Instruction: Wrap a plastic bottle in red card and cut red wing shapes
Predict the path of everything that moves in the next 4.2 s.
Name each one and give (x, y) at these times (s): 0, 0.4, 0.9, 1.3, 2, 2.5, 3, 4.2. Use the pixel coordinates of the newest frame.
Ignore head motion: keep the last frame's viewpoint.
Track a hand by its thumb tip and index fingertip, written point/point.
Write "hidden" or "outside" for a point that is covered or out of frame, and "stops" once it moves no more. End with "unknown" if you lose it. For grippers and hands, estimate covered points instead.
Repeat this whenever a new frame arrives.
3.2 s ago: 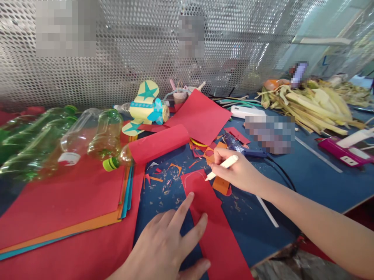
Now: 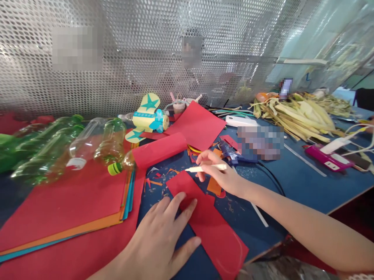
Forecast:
white marker pen: (206, 168) (197, 181) (196, 182) (195, 184) (198, 178) (205, 175) (209, 176) (196, 187)
right hand: (200, 163)/(198, 167) (189, 184)/(197, 182) (190, 185)/(196, 186) (188, 188)/(194, 188) (191, 179)/(198, 181) (199, 176)/(207, 177) (203, 176)/(211, 178) (189, 191)/(195, 191)

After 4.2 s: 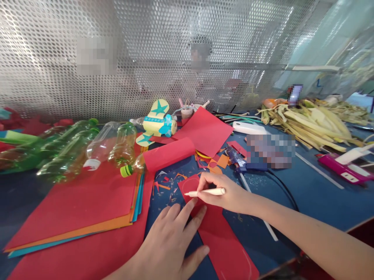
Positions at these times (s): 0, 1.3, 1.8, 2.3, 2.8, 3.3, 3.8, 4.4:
long red card strip: (216, 230) (214, 235) (214, 235) (214, 235) (214, 235) (215, 234) (217, 234) (199, 234)
white marker pen: (205, 192) (207, 196) (197, 197) (201, 202) (207, 162) stops
left hand: (202, 246)/(203, 209) (175, 203)/(178, 187) (180, 207)/(183, 195) (183, 216)/(193, 201) (175, 198)/(175, 183) (187, 211)/(177, 182) (184, 207)/(183, 181) (182, 191)/(177, 191)
right hand: (198, 196)/(203, 196) (208, 190)/(216, 193) (202, 194)/(202, 195) (199, 195)/(198, 200) (212, 168)/(205, 163) (199, 211)/(195, 176) (199, 201)/(201, 192) (206, 172)/(206, 177)

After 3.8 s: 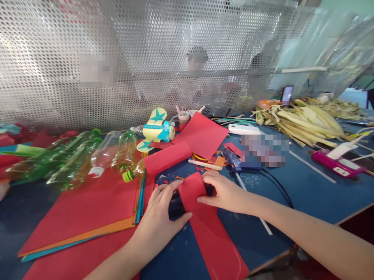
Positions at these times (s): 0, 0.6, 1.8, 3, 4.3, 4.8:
long red card strip: (209, 227) (190, 223) (177, 236) (175, 240) (172, 212) (170, 202)
square red card sheet: (202, 135) (202, 135) (186, 121) (153, 130) stops
scissors with yellow and red handles: (200, 157) (200, 157) (200, 157) (200, 157) hidden (209, 180)
left hand: (183, 208)/(182, 183) (179, 191)/(176, 193) (176, 193)/(175, 194) (176, 191)/(175, 189) (168, 159)/(166, 157) (169, 160)/(169, 155)
right hand: (197, 201)/(199, 193) (203, 173)/(203, 179) (195, 117)/(193, 121) (196, 143)/(197, 138) unknown

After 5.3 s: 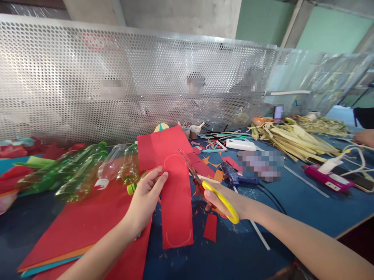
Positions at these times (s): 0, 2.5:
long red card strip: (176, 199) (163, 200)
left hand: (170, 173)/(169, 169) (165, 168)/(168, 170)
right hand: (203, 190)/(199, 197) (200, 199)/(197, 204)

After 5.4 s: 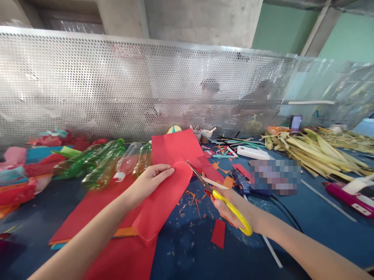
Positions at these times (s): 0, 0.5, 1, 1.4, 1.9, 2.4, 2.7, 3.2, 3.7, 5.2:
long red card strip: (164, 199) (162, 197) (162, 199) (161, 199) (170, 197) (170, 179) (155, 185) (157, 188) (156, 187) (164, 167)
scissors with yellow and red handles: (218, 197) (218, 199) (218, 201) (217, 201) (218, 196) (221, 204) (217, 203) (217, 202) (218, 201) hidden
left hand: (178, 171)/(173, 182) (177, 169)/(177, 180) (181, 177)/(180, 187) (180, 176)/(180, 184) (218, 215)/(209, 226) (177, 184)/(184, 196) (183, 182)/(190, 192) (186, 184)/(194, 193) (188, 182)/(196, 194) (180, 174)/(181, 180)

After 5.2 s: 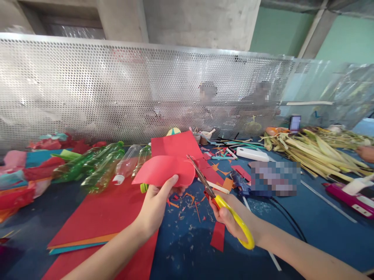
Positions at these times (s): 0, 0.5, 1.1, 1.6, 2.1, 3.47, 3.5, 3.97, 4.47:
long red card strip: (163, 170) (160, 167) (149, 157) (167, 163) (167, 165) (169, 166) (169, 166) (169, 167) (180, 174)
scissors with yellow and red handles: hidden (219, 202) (218, 203) (218, 203) (218, 203) (218, 202) (218, 202) (218, 201) (220, 192)
left hand: (178, 176)/(180, 182) (174, 172)/(177, 172) (173, 169)/(176, 165) (178, 169)/(179, 164) (179, 172)/(181, 171) (180, 172)/(181, 170) (180, 172)/(181, 170) (181, 174)/(182, 170) (192, 189)/(191, 178)

